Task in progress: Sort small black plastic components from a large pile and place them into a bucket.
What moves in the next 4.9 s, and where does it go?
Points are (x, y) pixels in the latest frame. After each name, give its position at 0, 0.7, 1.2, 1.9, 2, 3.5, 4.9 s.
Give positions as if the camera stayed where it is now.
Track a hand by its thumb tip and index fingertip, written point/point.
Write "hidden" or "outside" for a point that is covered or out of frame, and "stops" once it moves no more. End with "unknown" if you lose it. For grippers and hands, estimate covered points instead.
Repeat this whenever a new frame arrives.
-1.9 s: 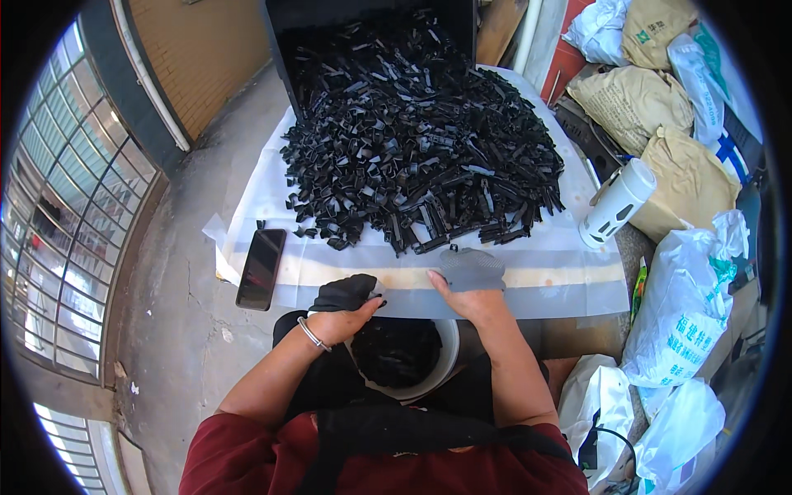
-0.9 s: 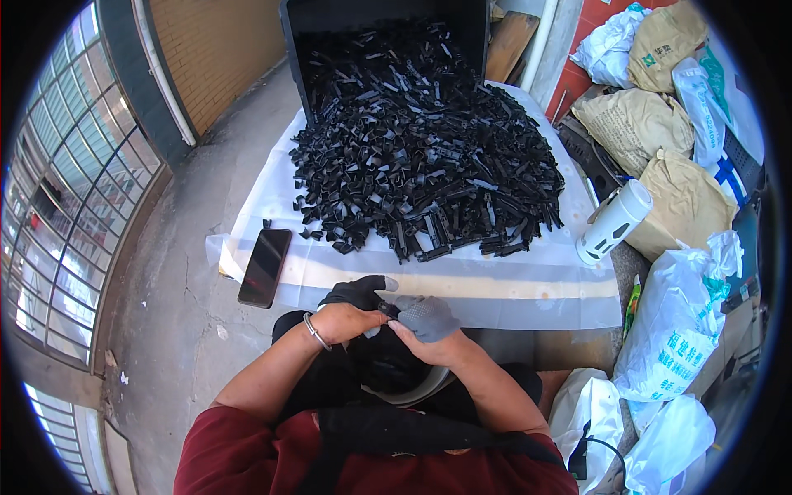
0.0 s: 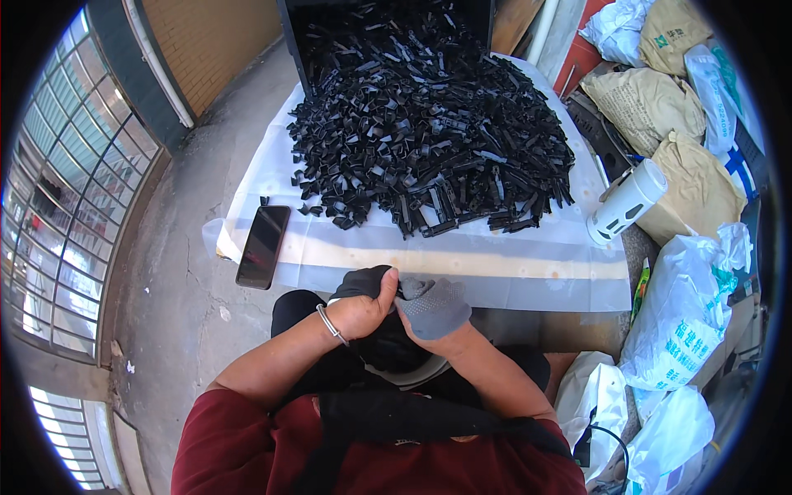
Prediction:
long black plastic piece: hidden (438, 235) (444, 240) (434, 265) (409, 292) hidden hidden
left hand: (393, 270)/(391, 284) (391, 216)/(401, 204) (379, 224)/(383, 215) (396, 287)/(405, 275) (411, 293)/(423, 269) (401, 331)/(398, 325) unknown
right hand: (400, 305)/(399, 284) (458, 237)/(456, 227) (446, 253)/(453, 240) (434, 279)/(434, 259) (417, 299)/(416, 275) (476, 295)/(485, 282) (482, 291)/(487, 284)

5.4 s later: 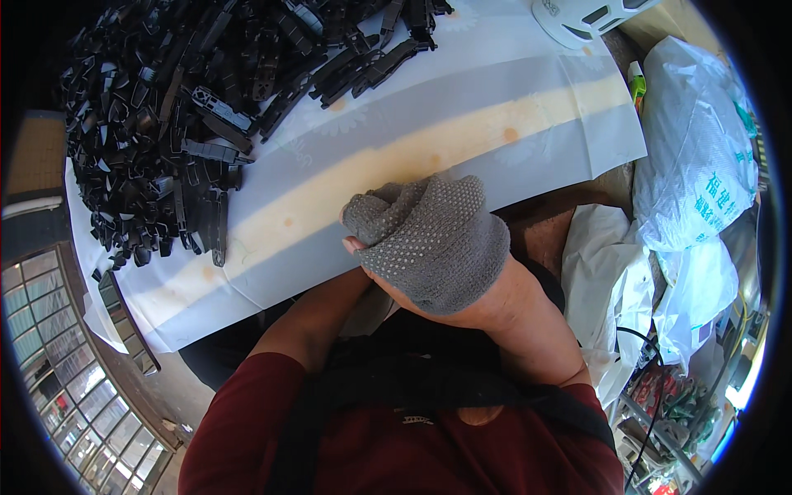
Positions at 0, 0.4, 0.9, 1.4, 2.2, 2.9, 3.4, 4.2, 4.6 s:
long black plastic piece: hidden hidden (293, 330) (233, 287) (224, 259) (226, 280) (238, 291) hidden hidden
right hand: (359, 243)/(365, 225) (350, 232)/(351, 209) (291, 352)/(274, 322) (233, 325)/(218, 294) (235, 274)/(231, 240) (239, 297)/(242, 275) (244, 301)/(252, 274) (245, 128)/(238, 94) (233, 232)/(231, 189)

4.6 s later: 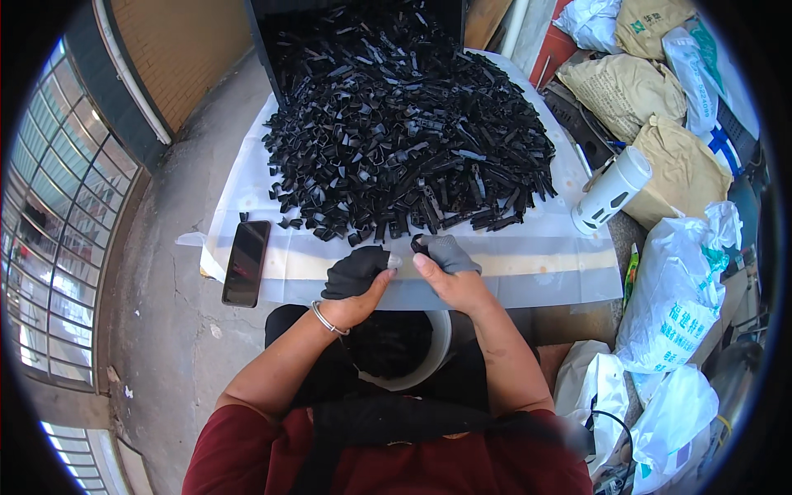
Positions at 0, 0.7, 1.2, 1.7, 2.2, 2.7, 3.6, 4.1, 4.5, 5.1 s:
long black plastic piece: (420, 245) (400, 281) (395, 285) (397, 294) hidden hidden hidden hidden hidden hidden
long black plastic piece: hidden hidden hidden hidden hidden (481, 226) (431, 257) (398, 276) (440, 255) (412, 272)
left hand: (388, 272)/(390, 259) (382, 269)/(389, 277) (382, 264)/(386, 282) (394, 277)/(389, 288) (427, 249)/(426, 231) (417, 255)/(418, 244) (381, 275)/(390, 242) (384, 272)/(395, 276) (371, 254)/(373, 270) (376, 263)/(377, 277)
right hand: (422, 254)/(422, 238) (392, 293)/(397, 275) (406, 299)/(411, 281) (392, 303)/(398, 287) (491, 223)/(497, 224) (485, 241)/(491, 232) (397, 288)/(397, 268) (400, 294)/(408, 274) (450, 268)/(447, 252) (420, 289)/(413, 264)

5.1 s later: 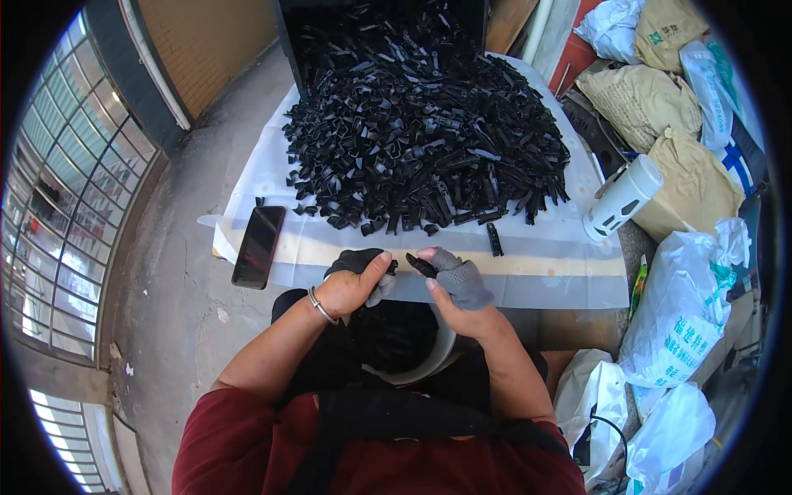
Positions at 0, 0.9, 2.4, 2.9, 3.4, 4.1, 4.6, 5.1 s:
long black plastic piece: (421, 265) (407, 287) hidden hidden hidden hidden hidden hidden
long black plastic piece: (494, 239) (494, 239) (420, 268) (416, 269) (387, 286) hidden hidden hidden
long black plastic piece: hidden hidden hidden hidden hidden (450, 238) (406, 252) (398, 275)
left hand: (386, 253)/(386, 269) (404, 271)/(399, 283) (410, 264)/(411, 270) (395, 249)/(398, 263) (383, 260)/(376, 264) (371, 225)/(368, 214) (388, 249)/(386, 233) (385, 274)/(388, 287)
right hand: (428, 282)/(423, 257) (404, 294)/(408, 279) (417, 279)/(423, 269) (425, 283)/(429, 266) (400, 282)/(408, 267) (460, 245)/(464, 233) (416, 268)/(415, 253) (389, 288)/(400, 273)

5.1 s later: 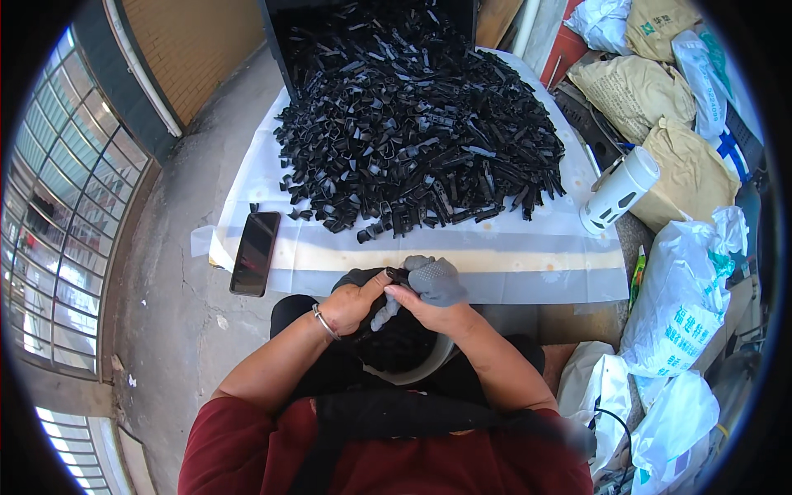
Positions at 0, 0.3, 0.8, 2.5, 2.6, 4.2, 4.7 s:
long black plastic piece: hidden hidden hidden (407, 249) (405, 255) (384, 294) hidden
left hand: (384, 276)/(387, 288) (378, 258)/(384, 275) (386, 261)/(383, 276) (377, 241)/(376, 211) (381, 246)/(382, 213) (379, 276)/(377, 287) (364, 245)/(366, 237)
right hand: (389, 289)/(399, 274) (411, 285)/(417, 272) (405, 296)/(407, 281) (412, 261)/(416, 240) (409, 265)/(412, 243) (384, 307)/(389, 289) (445, 233)/(446, 221)

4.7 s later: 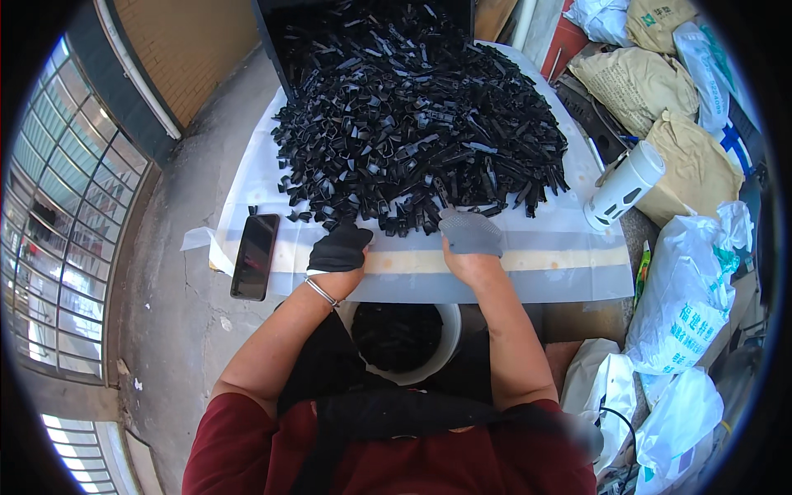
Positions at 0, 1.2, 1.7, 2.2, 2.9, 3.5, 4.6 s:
long black plastic piece: hidden (474, 217) (474, 217) (462, 225) (454, 239) stops
long black plastic piece: hidden (495, 215) (495, 215) (483, 217) (468, 220) (414, 283) (397, 299)
small black plastic clip: hidden (419, 247) (419, 247) (423, 249) (404, 268) (404, 286) hidden
left hand: (365, 245)/(367, 237) (379, 261)/(390, 281) (399, 280)/(394, 292) (420, 248)/(417, 241) (398, 268)/(390, 263) (403, 295)/(390, 293) (392, 285)/(382, 293)
right hand: (447, 232)/(448, 220) (412, 296)/(416, 277) (399, 306)/(401, 287) (474, 230)/(479, 224) (474, 234)/(481, 230) (414, 298)/(412, 272) (396, 309)/(400, 292)

